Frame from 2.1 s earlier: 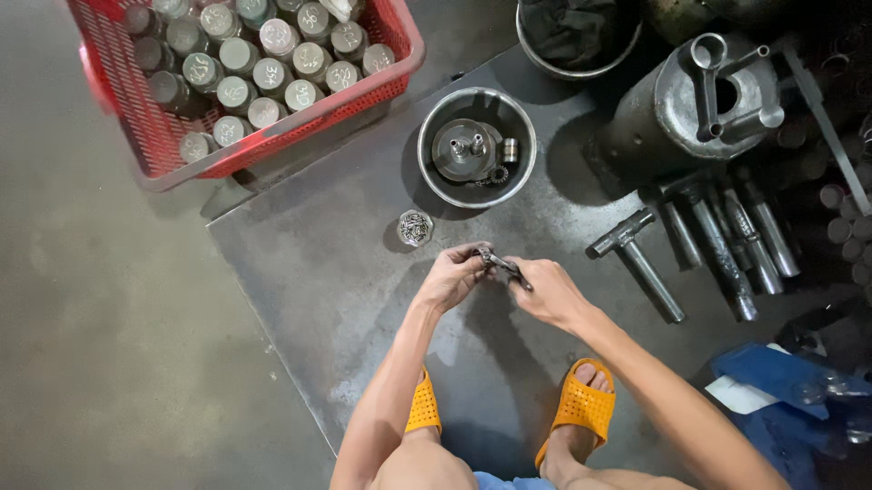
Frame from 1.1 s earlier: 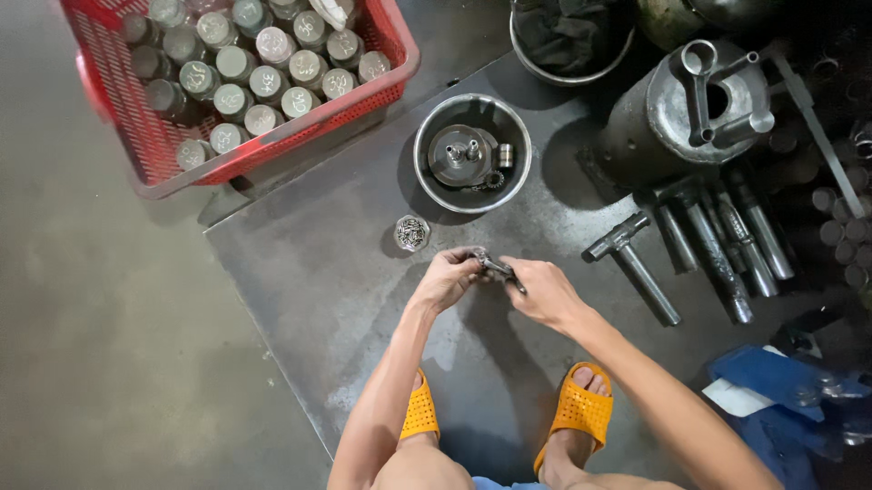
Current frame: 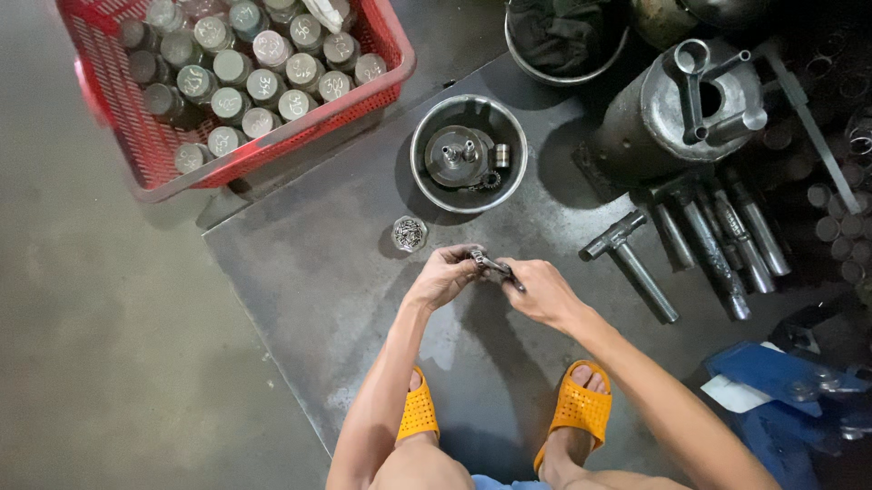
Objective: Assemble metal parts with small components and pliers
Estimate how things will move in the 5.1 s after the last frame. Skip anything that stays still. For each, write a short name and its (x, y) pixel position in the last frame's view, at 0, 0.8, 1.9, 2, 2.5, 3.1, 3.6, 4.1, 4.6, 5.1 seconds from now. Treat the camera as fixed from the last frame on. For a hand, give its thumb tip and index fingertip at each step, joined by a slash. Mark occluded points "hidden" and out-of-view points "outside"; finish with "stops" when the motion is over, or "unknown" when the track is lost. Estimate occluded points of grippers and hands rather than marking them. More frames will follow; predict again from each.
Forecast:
right hand: (506, 281)/(496, 266) (517, 276)/(521, 288) (517, 280)/(519, 286) (516, 281)/(517, 276) (517, 286)/(516, 273) (518, 281)/(517, 273) (521, 284)/(519, 278) (514, 285)/(519, 294) (514, 285)/(517, 292) (509, 284)/(512, 289)

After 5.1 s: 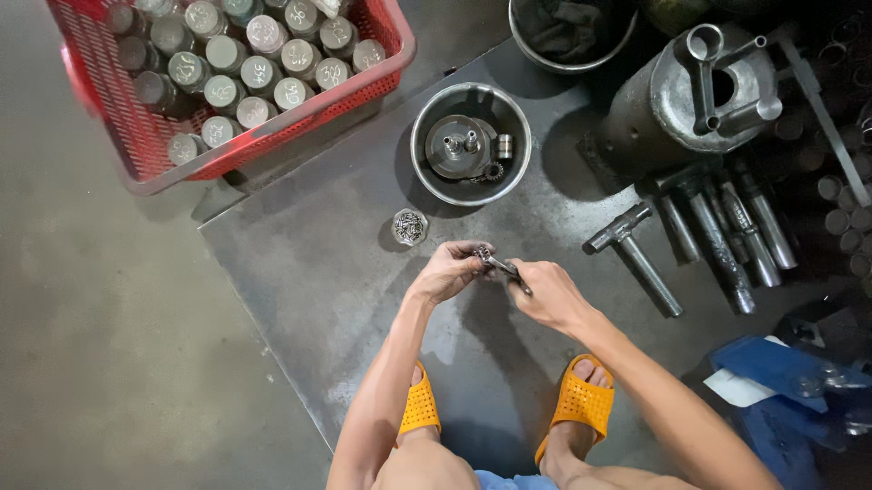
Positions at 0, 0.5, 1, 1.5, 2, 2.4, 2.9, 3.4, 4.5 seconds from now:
metal pliers: (510, 271) (515, 271) (556, 271) (553, 271) (565, 278) stops
small needle bearing cage: (482, 255) (484, 255) (426, 256) hidden hidden hidden (475, 260) (683, 98) (678, 106)
small glass jar of silver rollers: (409, 227) (409, 227) (409, 227) (409, 227) (409, 227) (409, 227) (409, 227) (409, 227) (442, 257)
dark blue-grey jar lid: hidden hidden (473, 259) (473, 259) (474, 259) (475, 260) (478, 260) (481, 260) (512, 234)
left hand: (488, 264)/(491, 250) (492, 262)/(490, 251) (438, 252)/(436, 247) (424, 226)/(423, 224) (422, 216)/(419, 212) (418, 215)/(416, 207) (473, 243)/(483, 249) (474, 292)/(483, 289) (459, 273)/(437, 232)
right hand: (513, 279)/(516, 284) (524, 287)/(522, 258) (554, 290)/(566, 265) (543, 279)/(547, 263) (489, 276)/(485, 254) (496, 273)/(492, 256) (469, 272)/(466, 237) (681, 113)/(686, 74) (512, 257)/(514, 215)

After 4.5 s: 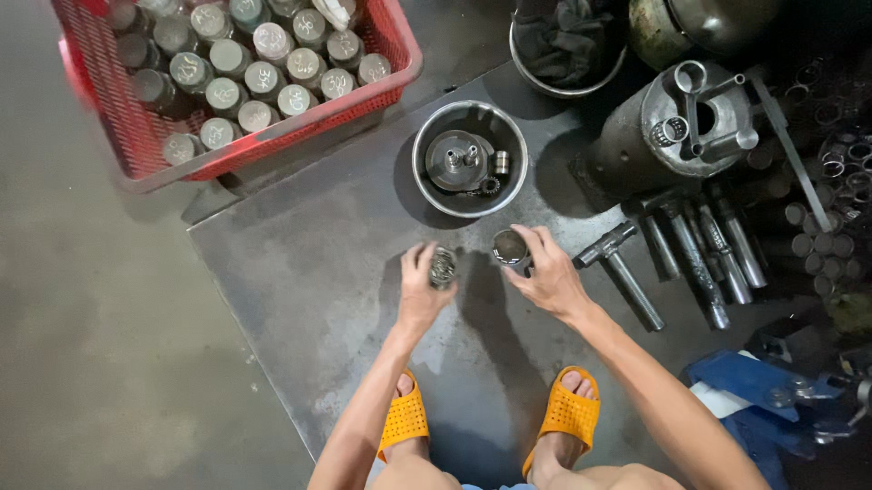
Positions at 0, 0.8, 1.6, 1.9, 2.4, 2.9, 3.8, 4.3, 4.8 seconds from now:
small glass jar of silver rollers: (440, 267) (467, 273) (462, 263) (369, 208) (183, 137) (153, 99) (192, 116) stops
dark blue-grey jar lid: (510, 246) (492, 268) (468, 256) (367, 200) (178, 128) (151, 92) (186, 110) stops
small glass jar of dark rollers: (158, 94) (158, 94) (158, 94) (158, 94) (158, 94) (158, 94) (158, 94) (144, 95) (212, 169)
grey jar lid: (149, 86) (149, 86) (149, 86) (149, 86) (149, 86) (149, 86) (149, 86) (136, 87) (207, 159)
left hand: (454, 284)/(435, 242) (474, 294)/(464, 248) (472, 284)/(454, 237) (394, 227)/(353, 176) (211, 165)/(153, 104) (173, 110)/(121, 65) (204, 143)/(181, 104) (149, 82)/(149, 79) (247, 164)/(168, 135)
right hand: (509, 269)/(512, 228) (496, 286)/(488, 246) (462, 269)/(488, 236) (380, 239)/(365, 169) (184, 153)/(185, 106) (240, 157)/(234, 130) (262, 156)/(242, 136) (255, 154)/(235, 134) (240, 107)/(242, 89)

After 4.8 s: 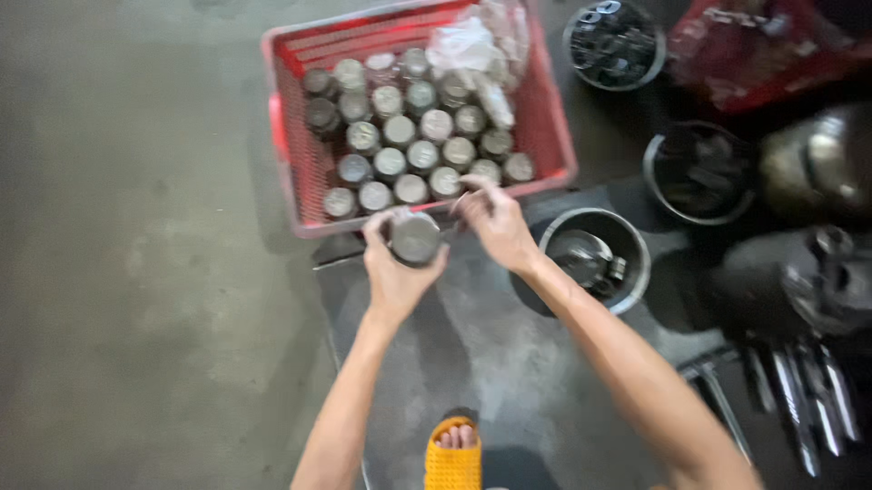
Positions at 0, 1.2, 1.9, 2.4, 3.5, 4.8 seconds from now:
small needle bearing cage: (821, 287) (821, 287) (821, 287) (821, 287) (821, 287) (546, 361)
small glass jar of dark rollers: (413, 245) (587, 379) (562, 371) (560, 377) (538, 338) (520, 320)
grey jar lid: (414, 237) (652, 353) (581, 373) (576, 383) (602, 356) (586, 350)
left hand: (446, 247)/(391, 213) (593, 401)/(602, 353) (567, 402)/(561, 374) (573, 407)/(558, 373) (565, 358)/(540, 319) (552, 367)/(552, 364)
right hand: (460, 201)/(457, 183) (644, 377)/(653, 336) (573, 392)/(566, 352) (568, 402)/(562, 361) (606, 377)/(618, 347) (577, 347)/(579, 347)

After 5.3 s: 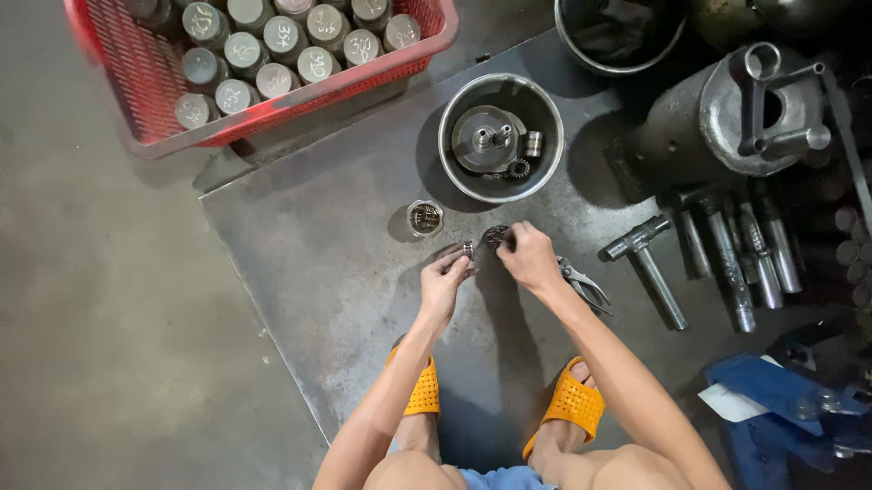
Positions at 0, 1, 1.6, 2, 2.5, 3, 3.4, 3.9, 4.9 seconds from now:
small needle bearing cage: (467, 249) (480, 251) (483, 255) (474, 252) (470, 253) (483, 261) (475, 263) (479, 258) (469, 259)
left hand: (466, 257)/(467, 251) (478, 263)/(480, 254) (481, 265)/(484, 257) (476, 262)/(476, 253) (473, 259)/(471, 254) (482, 271)/(483, 262) (476, 269)/(476, 262) (483, 268)/(480, 259) (476, 269)/(473, 259)
right hand: (504, 244)/(509, 238) (490, 256)/(489, 251) (490, 261)/(493, 251) (502, 245)/(504, 240) (499, 244)/(501, 244) (487, 265)/(494, 261) (492, 255)/(502, 240) (498, 261)/(493, 252) (498, 251)/(501, 243)

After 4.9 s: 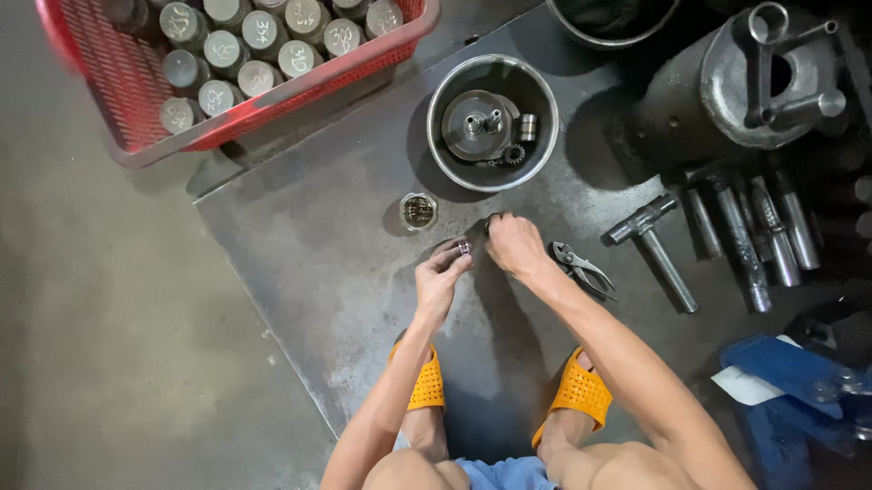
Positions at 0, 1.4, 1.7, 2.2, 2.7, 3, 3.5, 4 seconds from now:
metal pliers: (582, 269) (582, 269) (582, 269) (582, 269) (582, 269) (571, 254) (555, 253) (505, 245)
small needle bearing cage: (465, 248) (477, 251) (471, 249) (471, 237) (485, 246) (492, 238) (486, 236) (479, 235)
left hand: (471, 258)/(468, 248) (483, 265)/(481, 254) (479, 260)/(476, 254) (480, 247)/(474, 236) (490, 259)/(491, 247) (496, 254)/(495, 243) (485, 238)/(491, 241) (476, 234)/(481, 234)
right hand: (494, 238)/(498, 230) (480, 258)/(484, 243) (505, 239)/(509, 236) (502, 228)/(503, 226) (488, 248)/(492, 233) (552, 273)/(571, 242) (539, 262)/(550, 281) (510, 254)/(519, 259)

